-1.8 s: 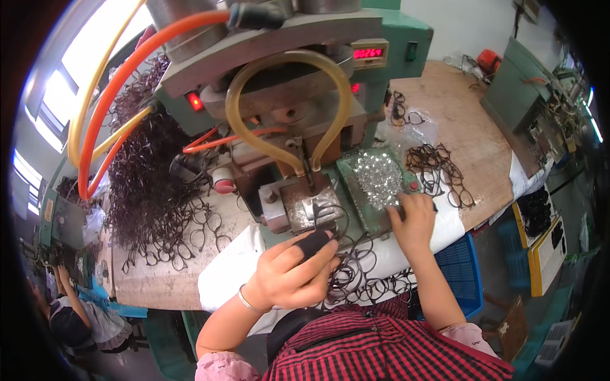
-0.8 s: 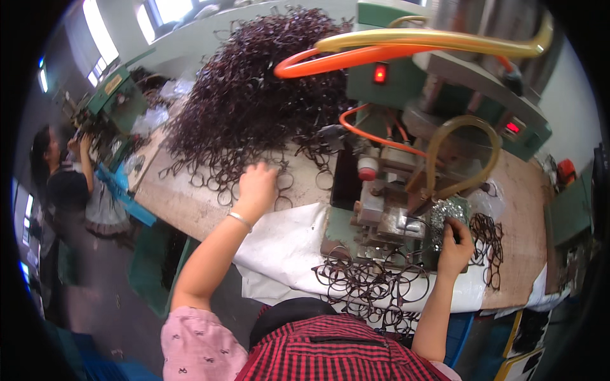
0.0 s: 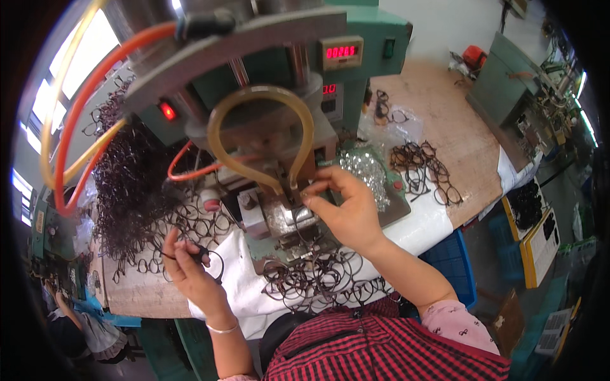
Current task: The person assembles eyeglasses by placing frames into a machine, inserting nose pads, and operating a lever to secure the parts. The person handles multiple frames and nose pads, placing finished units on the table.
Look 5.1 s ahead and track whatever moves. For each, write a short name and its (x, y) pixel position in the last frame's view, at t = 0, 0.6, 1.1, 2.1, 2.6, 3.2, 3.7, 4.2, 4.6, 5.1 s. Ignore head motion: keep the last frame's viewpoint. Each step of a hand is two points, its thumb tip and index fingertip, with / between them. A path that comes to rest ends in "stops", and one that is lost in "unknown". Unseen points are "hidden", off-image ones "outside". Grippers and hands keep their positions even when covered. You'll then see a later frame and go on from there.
dark eyeglass frame: (194, 257) (187, 185) (255, 254) (185, 190) (313, 231) (321, 241) (321, 241) (321, 241) hidden hidden
dark eyeglass frame: hidden hidden hidden hidden hidden hidden (182, 244) (208, 275) (176, 186) (314, 230)
left hand: (179, 246)/(174, 230) (180, 187)/(172, 192) (274, 250)/(250, 260) (189, 192)/(179, 199) (329, 246)/(317, 256) (231, 270)/(228, 258) (172, 244)/(172, 240) (217, 292)/(209, 271) (180, 201)/(178, 193) (313, 253)/(314, 258)
right hand: (308, 198)/(310, 180) (294, 198)/(310, 158) (333, 196)/(337, 186) (295, 200)/(293, 194) (370, 180)/(372, 175) (382, 180)/(381, 176) (385, 183)/(385, 178) (307, 191)/(317, 170) (296, 207)/(302, 172) (365, 183)/(370, 178)

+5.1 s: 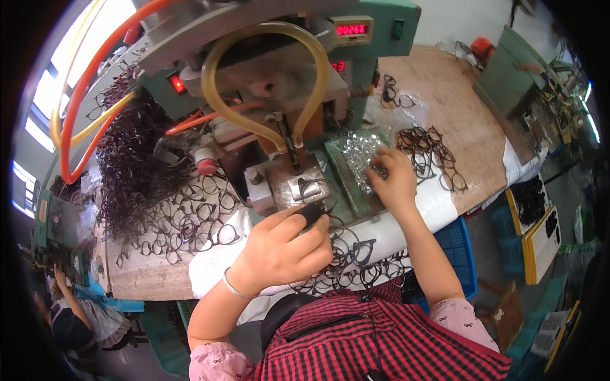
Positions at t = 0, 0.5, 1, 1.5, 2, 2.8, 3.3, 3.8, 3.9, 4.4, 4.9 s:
dark eyeglass frame: (215, 236) (215, 236) (217, 229) (214, 218) (272, 215) (321, 221) (321, 221) (321, 221) (321, 221) hidden hidden
dark eyeglass frame: hidden hidden hidden hidden hidden hidden (188, 219) (163, 193) (156, 176) (171, 194) (217, 247)
left hand: (321, 237)/(321, 241) (154, 276)/(151, 266) (214, 239)/(214, 234) (201, 223)/(193, 217) (277, 234)/(263, 238) (192, 256)/(187, 253) (196, 224)/(195, 219) (162, 199)/(161, 192) (151, 183)/(150, 177) (173, 194)/(174, 195) (205, 267)/(202, 268)
right hand: (372, 171)/(378, 166) (376, 164)/(378, 159) (386, 183)/(387, 178) (314, 177)/(321, 144) (369, 179)/(367, 161) (384, 166)/(382, 160) (395, 179)/(393, 173) (320, 177)/(327, 149) (313, 175)/(321, 139) (365, 176)/(367, 156) (384, 180)/(384, 177)

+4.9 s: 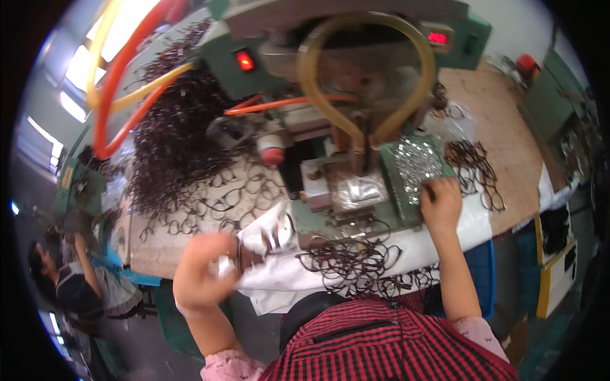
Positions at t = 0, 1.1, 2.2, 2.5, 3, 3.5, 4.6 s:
dark eyeglass frame: (257, 246) (373, 213) (366, 210) hidden hidden hidden hidden
dark eyeglass frame: hidden (409, 187) (347, 233) (355, 240) (238, 168) (317, 225) (366, 216)
dark eyeglass frame: hidden hidden (355, 255) (360, 254) (211, 217) (265, 281) (385, 256)
left hand: (241, 265)/(238, 265) (366, 254)/(373, 248) (356, 247)/(355, 232) (369, 247)/(381, 240) (176, 204)/(231, 149) (334, 253)/(337, 229) (393, 285)/(412, 271)
right hand: (427, 189)/(428, 186) (420, 177)/(421, 173) (388, 180)/(386, 169) (356, 184)/(363, 147) (355, 185)/(366, 160) (369, 208)/(370, 169) (449, 178)/(449, 171)

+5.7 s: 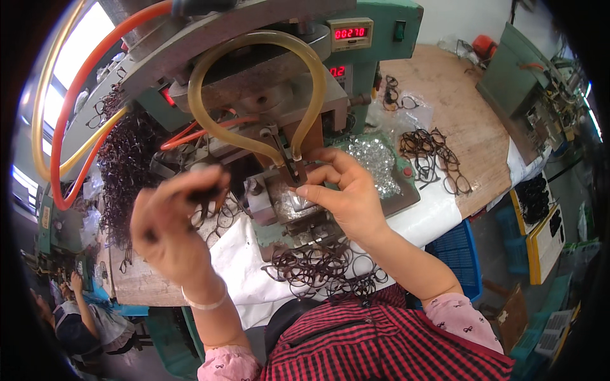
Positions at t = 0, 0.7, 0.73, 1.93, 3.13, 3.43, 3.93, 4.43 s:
dark eyeglass frame: (186, 205) (311, 215) (311, 214) (327, 220) hidden hidden hidden hidden
dark eyeglass frame: hidden hidden hidden (190, 241) (325, 217) (339, 220) (324, 222) (324, 222)
dark eyeglass frame: hidden hidden hidden hidden (192, 256) (192, 256) (186, 254) (221, 217)
left hand: (142, 203)/(180, 217) (360, 271)/(335, 260) (361, 270)/(336, 259) (192, 240)/(191, 234) (335, 243)/(327, 251) (314, 264)/(315, 253) (197, 257)/(187, 254) (214, 211)/(221, 209)
right hand: (303, 188)/(306, 159) (379, 169)/(383, 167) (379, 169)/(383, 167) (390, 194)/(388, 187) (379, 172)/(380, 166) (384, 169)/(383, 162) (378, 172)/(376, 166) (326, 182)/(328, 172)

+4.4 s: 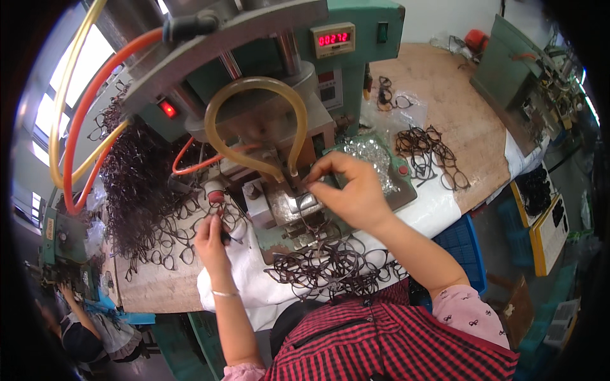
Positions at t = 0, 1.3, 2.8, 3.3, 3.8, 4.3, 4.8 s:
dark eyeglass frame: (221, 224) (344, 232) hidden hidden hidden hidden hidden
dark eyeglass frame: hidden hidden (191, 196) (317, 220) (331, 231) (321, 229) (321, 229)
left hand: (214, 218)/(220, 217) (320, 231)/(336, 235) (187, 214)/(176, 204) (320, 244)/(324, 246) (308, 264)/(312, 254) (205, 234)/(207, 229) (204, 221)/(202, 220)
right hand: (317, 185)/(319, 176) (381, 167)/(381, 162) (300, 194)/(306, 159) (375, 178)/(376, 173) (382, 180)/(383, 174) (377, 184)/(374, 178) (313, 186)/(315, 165)

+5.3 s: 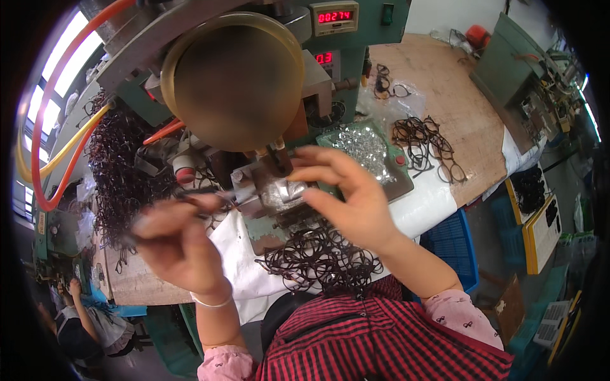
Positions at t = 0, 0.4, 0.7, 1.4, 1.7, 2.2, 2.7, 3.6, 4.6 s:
dark eyeglass frame: (186, 208) (307, 211) (317, 229) (308, 217) (308, 217) hidden hidden hidden hidden
dark eyeglass frame: hidden hidden (159, 235) (198, 245) (201, 224) (150, 177) (312, 212) (333, 212) hidden
dark eyeglass frame: hidden hidden hidden hidden hidden hidden hidden (176, 195) (147, 173)
left hand: (201, 215)/(191, 209) (314, 237)/(318, 237) (315, 251)/(320, 239) (195, 243)/(196, 238) (203, 229)/(200, 226) (162, 187)/(169, 161) (302, 209)/(331, 223) (184, 200)/(186, 198) (171, 192)/(173, 174)
right hand: (313, 189)/(314, 153) (369, 164)/(372, 159) (380, 166)/(377, 160) (391, 180)/(391, 173) (314, 172)/(312, 156) (289, 187)/(298, 147) (369, 164)/(372, 159) (372, 169)/(371, 164) (295, 190)/(298, 155)

